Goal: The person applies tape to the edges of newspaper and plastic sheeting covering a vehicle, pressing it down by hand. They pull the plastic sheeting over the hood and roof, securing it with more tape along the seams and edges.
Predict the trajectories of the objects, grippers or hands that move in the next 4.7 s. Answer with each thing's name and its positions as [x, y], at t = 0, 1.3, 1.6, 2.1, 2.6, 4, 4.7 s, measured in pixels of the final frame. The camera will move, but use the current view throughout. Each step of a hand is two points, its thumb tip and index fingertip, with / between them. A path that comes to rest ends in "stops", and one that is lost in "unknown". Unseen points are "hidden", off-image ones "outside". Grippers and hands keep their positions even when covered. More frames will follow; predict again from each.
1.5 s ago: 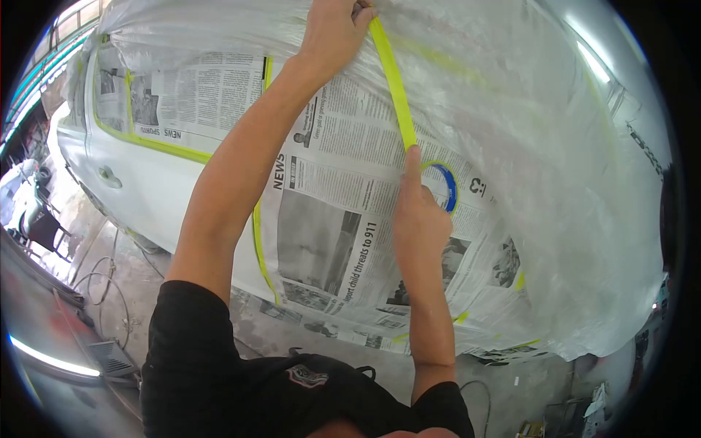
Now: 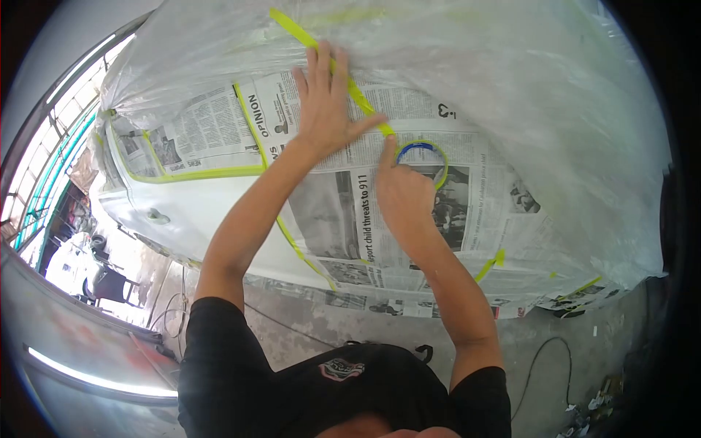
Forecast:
roll of yellow-green masking tape: [422, 166] [303, 166] [295, 145] [376, 143] [374, 143] [520, 391] hidden
left hand: [382, 121]/[337, 48] [278, 126]/[309, 125] [264, 100]/[274, 106] [252, 21]/[247, 20] [322, 87]/[272, 40] [433, 354]/[435, 349] [612, 326]/[606, 332]
right hand: [390, 176]/[396, 139] [296, 213]/[269, 202] [292, 189]/[268, 163] [351, 156]/[347, 117] [346, 158]/[349, 119] [517, 392]/[523, 385] [587, 432]/[586, 429]

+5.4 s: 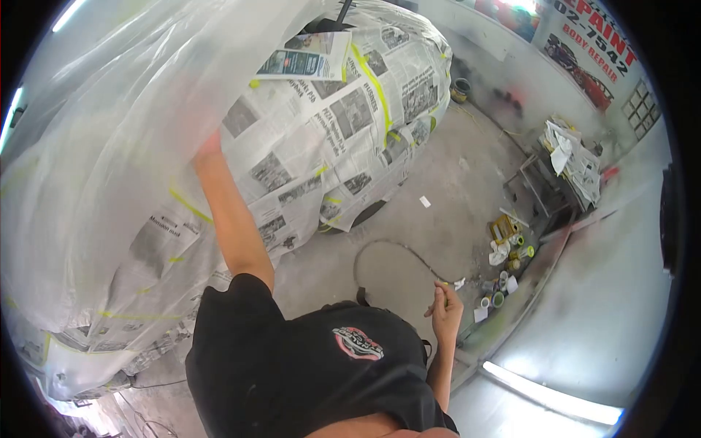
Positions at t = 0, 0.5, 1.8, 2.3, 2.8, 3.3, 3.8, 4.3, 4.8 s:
roll of yellow-green masking tape: [440, 292] [488, 210] [480, 108] [412, 27] [400, 32] [389, 37] [408, 40] outside [420, 19]
translucent plastic sheeting: [131, 126] [169, 71] [319, 1] outside outside outside outside outside outside
left hand: [164, 106]/[174, 80] [185, 59]/[199, 30] [380, 20]/[374, 23] [368, 48]/[362, 49] [435, 8]/[427, 10] outside outside [412, 7]/[407, 2] [435, 36]/[422, 33]
right hand: [440, 289]/[434, 285] [488, 209]/[481, 209] [478, 102]/[473, 106] [402, 22]/[401, 29] [397, 21]/[397, 21] [382, 33]/[371, 35] [417, 46]/[407, 46] [420, 6]/[416, 4] [427, 33]/[423, 31]

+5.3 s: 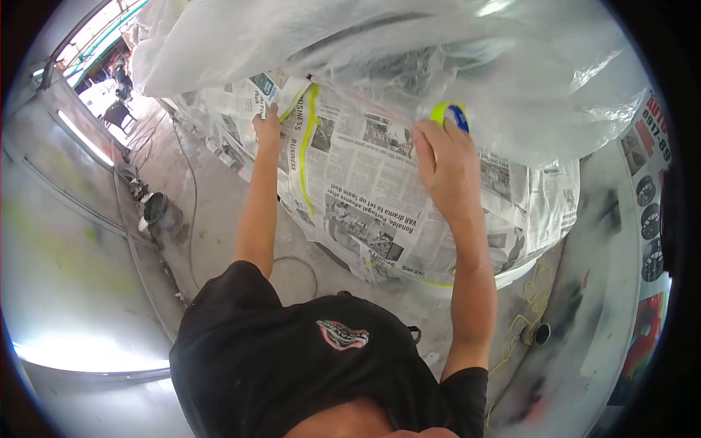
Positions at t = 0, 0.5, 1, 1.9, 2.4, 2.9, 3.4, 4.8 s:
roll of yellow-green masking tape: [450, 120] [420, 142] [446, 170] [454, 198] [473, 233] [459, 220] [449, 238] [425, 226]
translucent plastic sheeting: [400, 60] [392, 62] [402, 75] [446, 88] [442, 101] [443, 102] [435, 94] [414, 117]
left hand: [274, 109]/[265, 109] [315, 70]/[316, 58] [331, 109]/[331, 96] [317, 123]/[314, 118] [309, 119]/[309, 121] [427, 206]/[435, 201] [421, 202]/[425, 196] [414, 194]/[422, 188]
right hand: [419, 136]/[422, 133] [394, 166]/[389, 158] [426, 185]/[423, 167] [428, 215]/[433, 207] [449, 243]/[455, 236] [433, 228]/[439, 216] [426, 246]/[442, 223] [416, 251]/[417, 242]

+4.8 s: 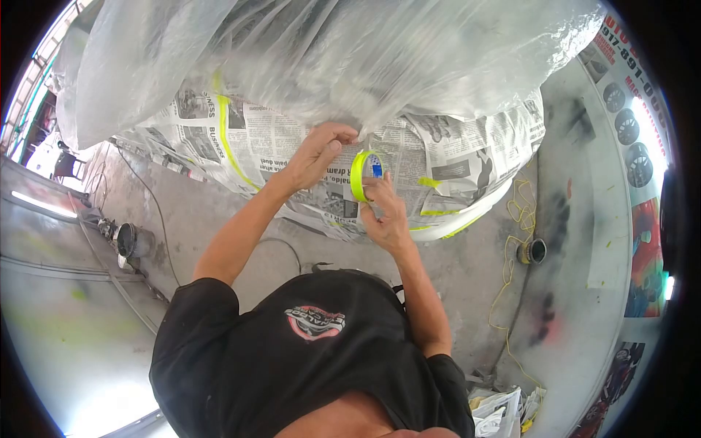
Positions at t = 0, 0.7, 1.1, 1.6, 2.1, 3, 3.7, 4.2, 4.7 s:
roll of yellow-green masking tape: [367, 175] [366, 167] [353, 166] [355, 162] [396, 163] [395, 164] [425, 208] [416, 214] [409, 232]
translucent plastic sheeting: [318, 60] [320, 57] [327, 45] outside [327, 60] [320, 67] [315, 67] [328, 66] [320, 53]
left hand: [341, 144]/[352, 135] [347, 145]/[350, 142] [346, 150]/[353, 143] [338, 140]/[341, 141] [339, 124]/[334, 122] [371, 134]/[368, 126] [374, 141]/[372, 131] [412, 185]/[383, 134] [412, 184]/[381, 135]
right hand: [365, 205]/[363, 195] [362, 191]/[361, 173] [361, 189]/[357, 171] [362, 180]/[357, 157] [383, 182]/[367, 144] [369, 178]/[370, 138] [405, 222]/[409, 187] [398, 228]/[400, 203] [390, 258]/[390, 250]

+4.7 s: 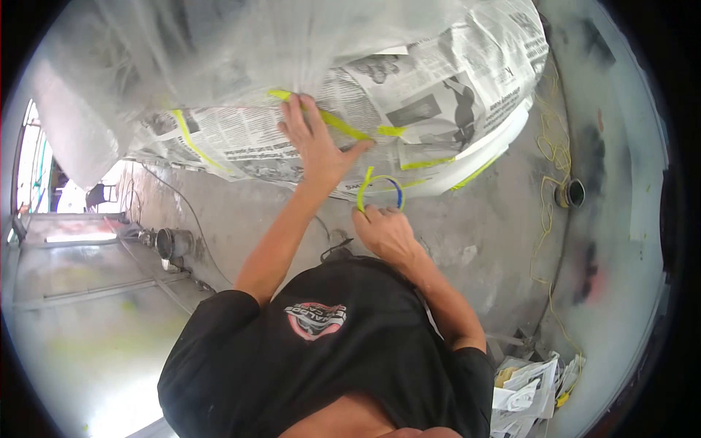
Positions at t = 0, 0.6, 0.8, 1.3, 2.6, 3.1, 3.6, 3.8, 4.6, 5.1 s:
roll of yellow-green masking tape: [381, 195] [315, 183] [316, 144] [360, 155] [387, 172] [368, 206] [336, 232] [306, 234] [301, 161] [308, 181]
left hand: [370, 139]/[306, 96] [289, 162]/[296, 157] [239, 104]/[240, 104] [253, 81]/[246, 74] [360, 143]/[286, 94] [358, 145]/[287, 98] [301, 201]/[306, 182] [297, 204]/[307, 200] [247, 94]/[236, 82] [282, 147]/[228, 92]
right hand: [362, 227]/[360, 219] [310, 214]/[288, 188] [309, 174]/[287, 144] [339, 171]/[330, 135] [365, 191]/[366, 156] [354, 233]/[347, 216] [328, 257]/[315, 246] [301, 259]/[284, 245] [282, 175]/[283, 139] [294, 201]/[286, 182]

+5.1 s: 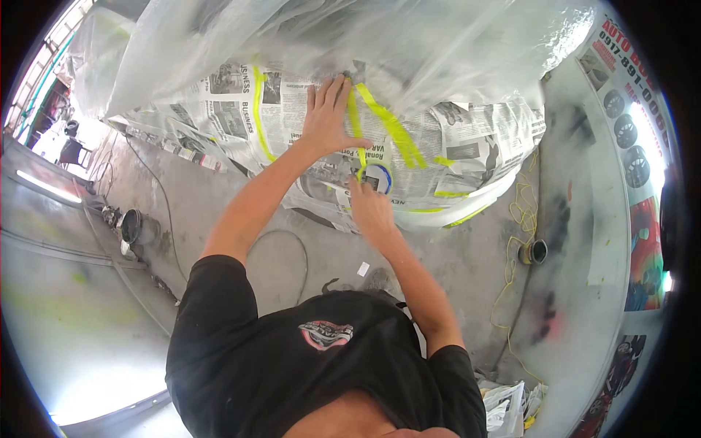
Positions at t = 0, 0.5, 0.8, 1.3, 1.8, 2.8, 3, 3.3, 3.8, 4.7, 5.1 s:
roll of yellow-green masking tape: [375, 181] [376, 188] [362, 190] [397, 186] [366, 190] [504, 299] [519, 321] [543, 271] [570, 250] [590, 168] [578, 66]
translucent plastic sheeting: [334, 38] [334, 38] [334, 38] [334, 38] [334, 38] [334, 38] [334, 38] [334, 38] [334, 38] outside outside
right hand: [355, 195]/[354, 177] [356, 190]/[357, 182] [338, 211]/[336, 200] [380, 204]/[380, 200] [348, 206]/[349, 203] [496, 296]/[494, 298] [520, 314]/[515, 318] [541, 266]/[536, 267] [570, 243]/[565, 246] [588, 164]/[585, 167] [576, 64]/[572, 64]

